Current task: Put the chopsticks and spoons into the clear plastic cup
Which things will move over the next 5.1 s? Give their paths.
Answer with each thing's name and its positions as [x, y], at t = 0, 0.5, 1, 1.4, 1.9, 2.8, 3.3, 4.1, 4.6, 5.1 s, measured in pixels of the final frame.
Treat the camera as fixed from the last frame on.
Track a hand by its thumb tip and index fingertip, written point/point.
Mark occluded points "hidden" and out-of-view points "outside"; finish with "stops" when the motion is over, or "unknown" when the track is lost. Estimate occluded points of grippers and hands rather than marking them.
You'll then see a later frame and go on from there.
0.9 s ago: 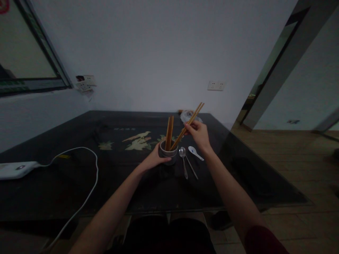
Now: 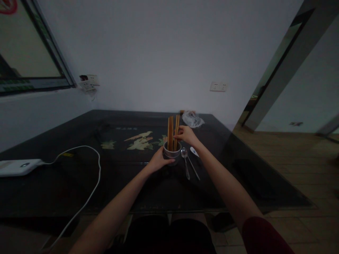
left hand: [175, 161]/[171, 144] [175, 161]/[171, 145] [174, 161]/[171, 146] [175, 161]/[171, 145] [174, 161]/[171, 145] [174, 161]/[171, 144] [174, 161]/[170, 143] [166, 146]/[159, 132] [196, 170]/[196, 169] [195, 160]/[192, 159]
right hand: [173, 138]/[174, 134] [173, 134]/[175, 133] [173, 133]/[176, 132] [173, 134]/[174, 133] [171, 134]/[175, 132] [173, 134]/[174, 133] [181, 131]/[182, 132] [195, 152]/[195, 157] [203, 149]/[201, 154] [208, 148]/[204, 153]

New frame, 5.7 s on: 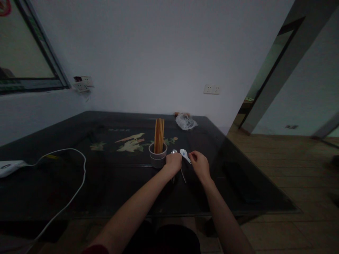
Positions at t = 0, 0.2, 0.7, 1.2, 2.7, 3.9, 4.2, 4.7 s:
metal spoon: [182, 170] [182, 170] [180, 168] [179, 164] [137, 123] [153, 138] [153, 141] [154, 142]
left hand: [179, 160]/[179, 159] [180, 160]/[180, 160] [181, 163]/[180, 161] [180, 160]/[178, 160] [140, 124]/[142, 125] [155, 137]/[154, 138] stops
right hand: [190, 154]/[189, 157] [189, 155]/[188, 157] [190, 155]/[188, 157] [190, 155]/[189, 157] [170, 159]/[169, 152] [154, 165]/[162, 151] stops

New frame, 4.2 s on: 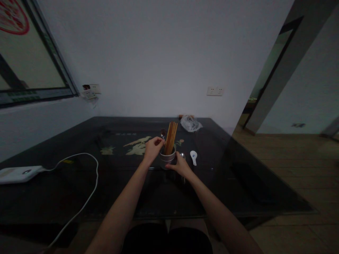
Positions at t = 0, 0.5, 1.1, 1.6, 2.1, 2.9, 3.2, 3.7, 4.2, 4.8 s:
metal spoon: [182, 157] [182, 157] [182, 157] [182, 157] [182, 157] [182, 157] [183, 169] [183, 168] [189, 155] [178, 138]
left hand: [165, 140]/[164, 143] [165, 141]/[164, 143] [164, 143]/[162, 140] [164, 143]/[161, 141] [150, 134]/[148, 130] [161, 162]/[163, 150] [163, 164]/[165, 150] [168, 164]/[166, 148] stops
right hand: [166, 166]/[171, 154] [166, 167]/[171, 154] [166, 167]/[171, 153] [166, 167]/[170, 154] [167, 166]/[171, 152] [181, 161]/[179, 147] [183, 157]/[183, 159] [183, 163]/[183, 162] [188, 149]/[188, 154] [179, 136]/[179, 138]

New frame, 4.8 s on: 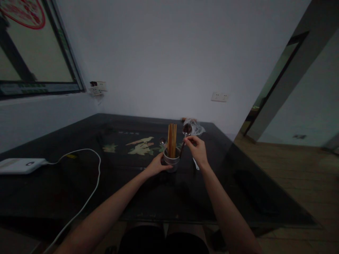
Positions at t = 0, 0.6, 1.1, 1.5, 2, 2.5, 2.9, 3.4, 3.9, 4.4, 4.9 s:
metal spoon: [184, 140] [174, 147] [174, 149] [176, 148] stops
white ceramic soup spoon: [196, 164] [196, 164] [196, 164] [196, 164] [196, 164] [196, 160] [196, 161] [194, 162] [200, 146] [177, 154] [172, 158]
left hand: [173, 167]/[171, 152] [173, 167]/[171, 152] [173, 167]/[171, 153] [173, 167]/[171, 152] [173, 167]/[170, 150] [170, 168]/[169, 151] [165, 171]/[165, 161] [164, 168]/[159, 167] [168, 160]/[164, 164] [170, 158]/[169, 160] [166, 156]/[164, 160]
right hand: [185, 138]/[185, 141] [175, 149]/[175, 149] [175, 150]/[173, 154] [187, 144]/[185, 150] [199, 149]/[197, 156] [193, 159]/[198, 166] [193, 163]/[198, 165] [194, 165]/[196, 167] [199, 148]/[201, 154] [180, 159]/[182, 163] [177, 162]/[178, 166]

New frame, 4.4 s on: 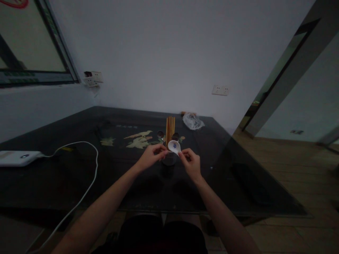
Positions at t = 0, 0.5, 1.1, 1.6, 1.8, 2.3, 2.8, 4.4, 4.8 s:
white ceramic soup spoon: [175, 147] [170, 151] [168, 157] [160, 144] [163, 135] [168, 137] [172, 146] stops
left hand: [168, 152]/[167, 154] [164, 149]/[162, 154] [162, 149]/[160, 153] [151, 135]/[151, 140] [154, 126]/[153, 131] [165, 130]/[160, 133] [171, 142]/[166, 145] [162, 156]/[166, 149] [164, 156]/[167, 149]
right hand: [179, 153]/[180, 157] [175, 156]/[176, 159] [170, 160]/[172, 162] [180, 151]/[180, 152] [173, 157]/[178, 148] [169, 162]/[173, 149] stops

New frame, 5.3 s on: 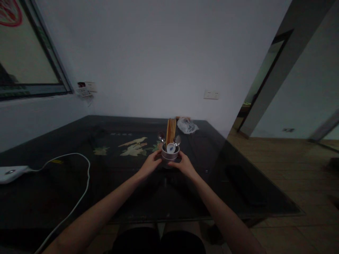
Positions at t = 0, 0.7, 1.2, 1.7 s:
bundle of wooden chopsticks: [172, 134] [197, 135] [201, 137] [202, 138]
clear plastic cup: [170, 157] [196, 154] [199, 156] [200, 157]
metal spoon: [163, 142] [188, 141] [192, 142] [193, 143]
metal spoon: [177, 143] [203, 143] [206, 145] [207, 145]
white ceramic soup spoon: [171, 148] [197, 149] [201, 149] [201, 150]
left hand: [164, 160]/[166, 150] [191, 162]/[191, 149] [197, 163]/[196, 150] [196, 165]/[195, 149]
right hand: [168, 164]/[172, 153] [195, 162]/[196, 153] [198, 163]/[199, 155] [199, 164]/[200, 154]

